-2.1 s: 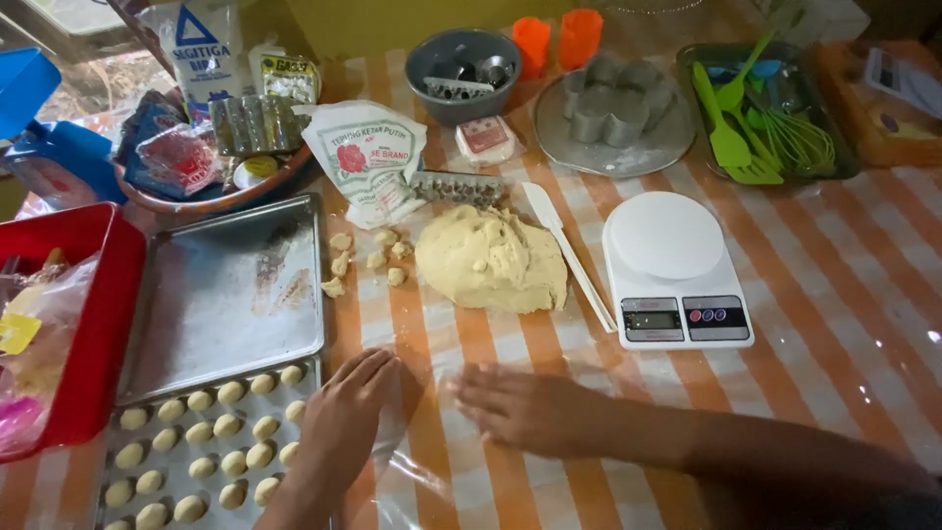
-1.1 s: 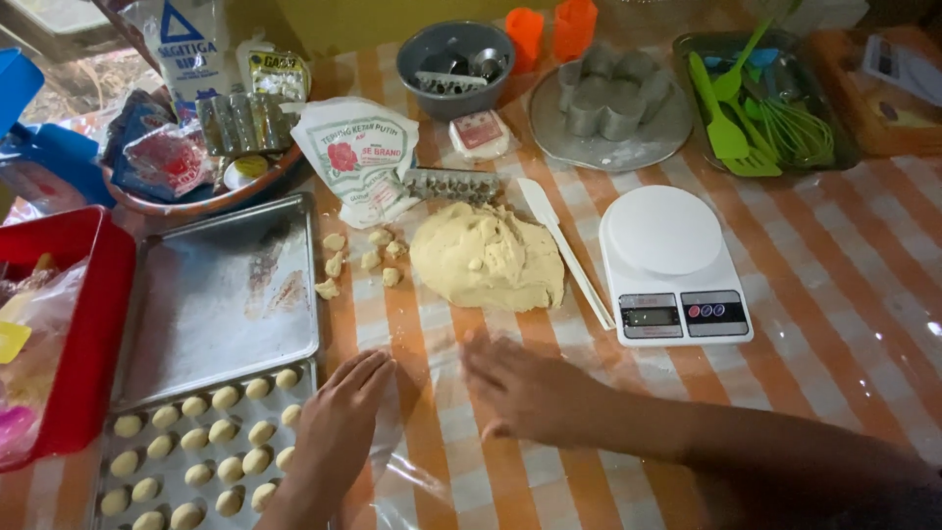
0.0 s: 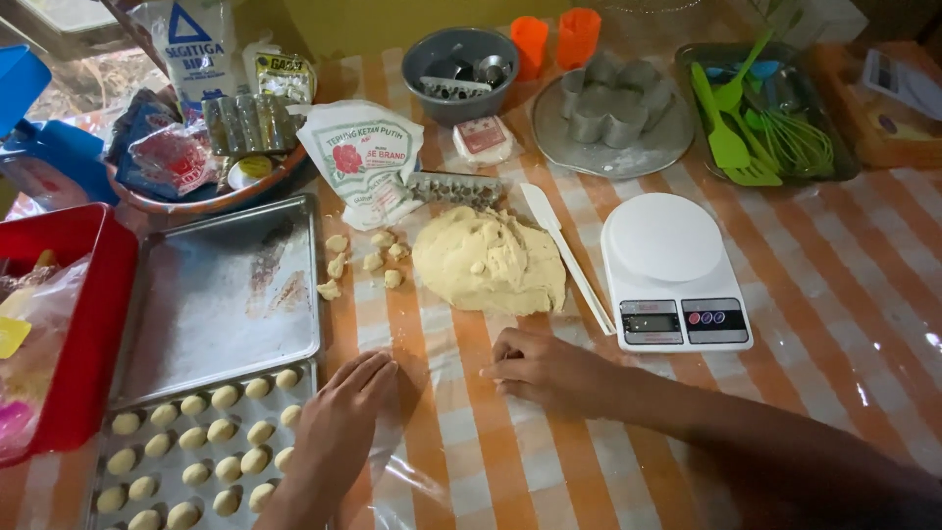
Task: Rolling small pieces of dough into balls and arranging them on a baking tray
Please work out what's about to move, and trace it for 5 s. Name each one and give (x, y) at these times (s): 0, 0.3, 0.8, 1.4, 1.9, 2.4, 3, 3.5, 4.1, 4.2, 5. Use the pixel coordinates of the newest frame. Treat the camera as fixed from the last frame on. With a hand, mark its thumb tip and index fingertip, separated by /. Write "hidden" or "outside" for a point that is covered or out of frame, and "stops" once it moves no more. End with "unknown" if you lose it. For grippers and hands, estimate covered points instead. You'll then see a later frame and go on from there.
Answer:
right hand: (500, 389)/(483, 377) (496, 395)/(477, 384) (486, 409)/(474, 405) (488, 479)/(445, 421) (490, 446)/(463, 348) (494, 455)/(478, 374) (496, 432)/(469, 352) (506, 425)/(499, 337) (492, 497)/(472, 384) (482, 470)/(456, 385) (482, 464)/(448, 382)

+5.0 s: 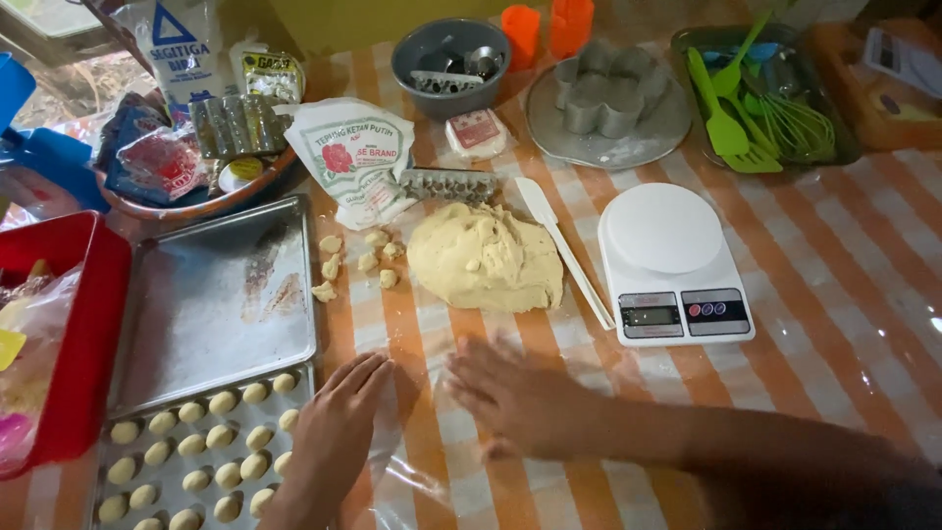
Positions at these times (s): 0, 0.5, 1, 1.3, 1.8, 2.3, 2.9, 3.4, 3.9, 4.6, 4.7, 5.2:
left hand: (360, 397)/(391, 362) (366, 396)/(391, 362) (370, 395)/(392, 361) (368, 397)/(391, 362) (375, 406)/(388, 367) (375, 401)/(390, 364) (378, 405)/(391, 364) (376, 407)/(390, 369) (376, 392)/(391, 370) (375, 402)/(389, 368) (378, 407)/(392, 364) (383, 400)/(393, 367)
right hand: (481, 465)/(443, 384) (491, 505)/(451, 414) (490, 509)/(448, 405) (501, 493)/(480, 382) (494, 500)/(451, 414) (495, 441)/(462, 376) (500, 442)/(462, 374) (489, 443)/(455, 380) (479, 440)/(460, 379) (495, 409)/(468, 358) (513, 428)/(460, 397) (478, 427)/(467, 415)

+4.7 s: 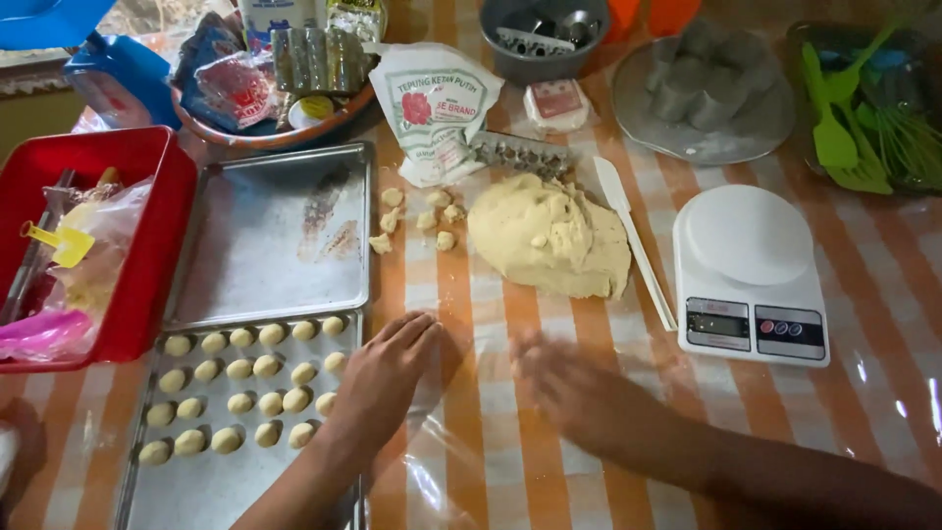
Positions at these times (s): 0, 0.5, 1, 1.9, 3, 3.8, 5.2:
right hand: (555, 409)/(509, 369) (524, 402)/(516, 388) (534, 405)/(513, 384) (521, 464)/(498, 371) (543, 379)/(505, 357) (507, 364)/(503, 365) (525, 421)/(497, 377)

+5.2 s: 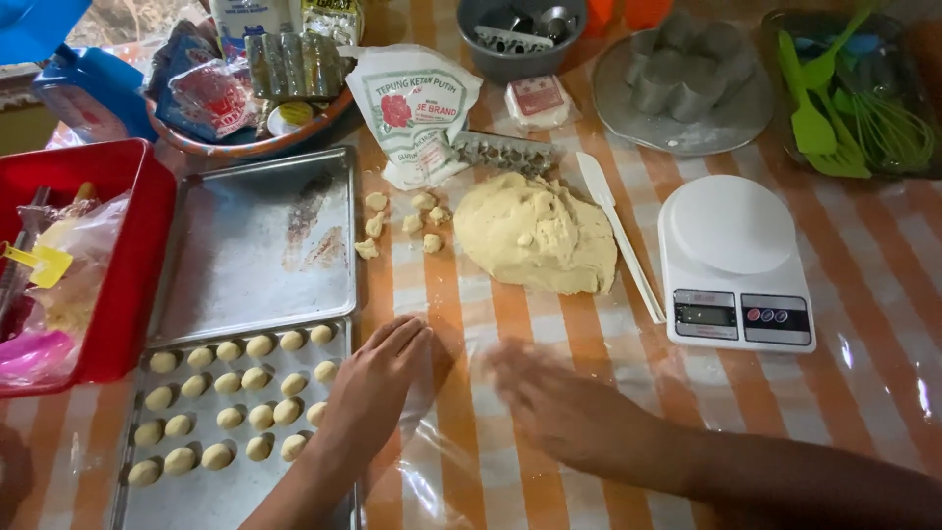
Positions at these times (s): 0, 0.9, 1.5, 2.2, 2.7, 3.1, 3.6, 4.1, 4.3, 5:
right hand: (517, 420)/(486, 377) (546, 408)/(476, 371) (515, 352)/(523, 349) (514, 352)/(498, 341) (550, 420)/(491, 384) (523, 401)/(496, 365) (510, 408)/(503, 320) (514, 427)/(483, 359) (535, 387)/(493, 348) (525, 353)/(519, 359)

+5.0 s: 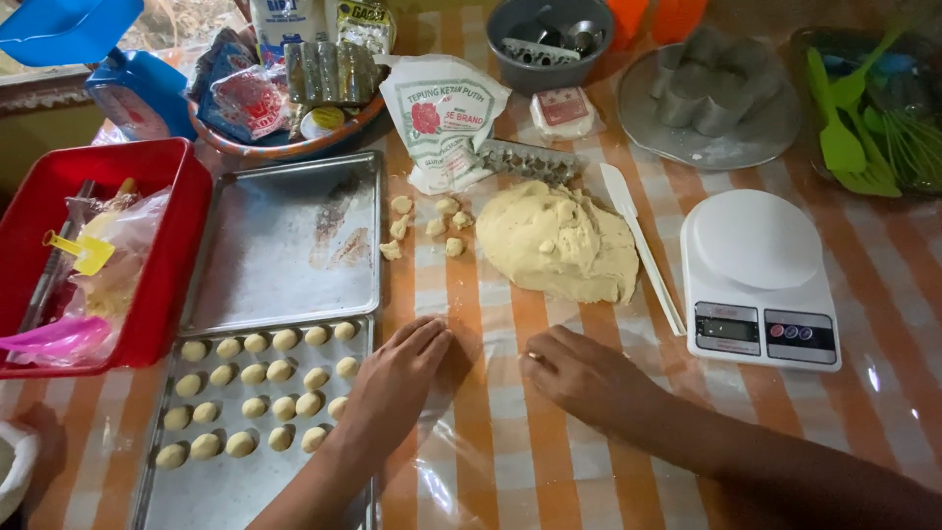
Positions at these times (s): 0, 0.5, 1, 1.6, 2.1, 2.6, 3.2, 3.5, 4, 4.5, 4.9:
small dough ball: (533, 355) hidden hidden hidden hidden hidden hidden hidden hidden (520, 379) hidden
right hand: (544, 358)/(539, 363) (553, 390)/(514, 372) (537, 417)/(508, 371) (542, 435)/(536, 355) (540, 458)/(524, 366) (519, 425)/(495, 334) (526, 437)/(520, 336) (486, 384)/(484, 295) (503, 398)/(503, 307) (515, 407)/(510, 329) (531, 382)/(486, 344)

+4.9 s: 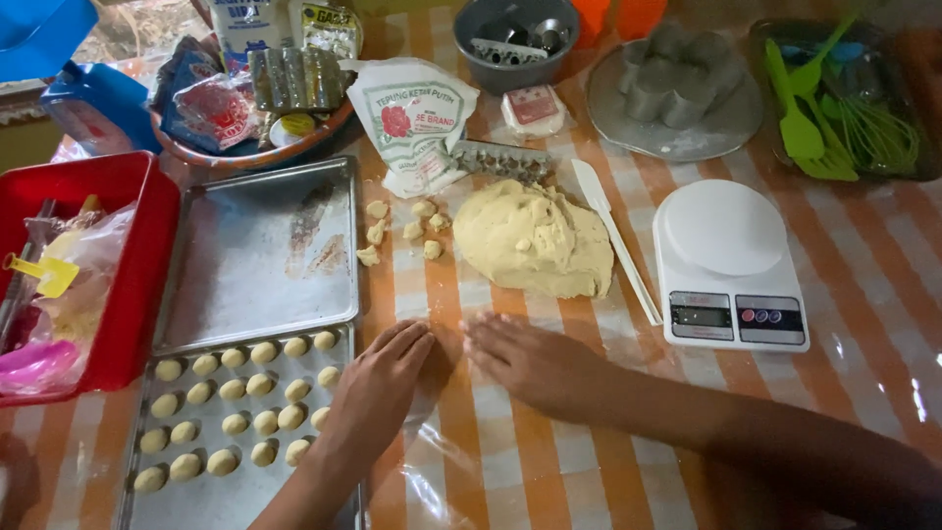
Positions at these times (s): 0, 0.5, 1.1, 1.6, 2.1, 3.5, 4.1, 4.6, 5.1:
left hand: (413, 365)/(431, 332) (417, 366)/(434, 337) (409, 361)/(429, 334) (414, 361)/(434, 334) (432, 368)/(451, 339) (176, 514)/(150, 496) (152, 517)/(137, 499) (342, 378)/(350, 352) (430, 259)/(447, 242)
right hand: (511, 380)/(465, 345) (501, 422)/(470, 390) (486, 390)/(481, 310) (495, 390)/(484, 319) (524, 402)/(501, 308) (389, 346)/(404, 344) (422, 329)/(417, 346) (497, 386)/(488, 369) (560, 383)/(529, 380)

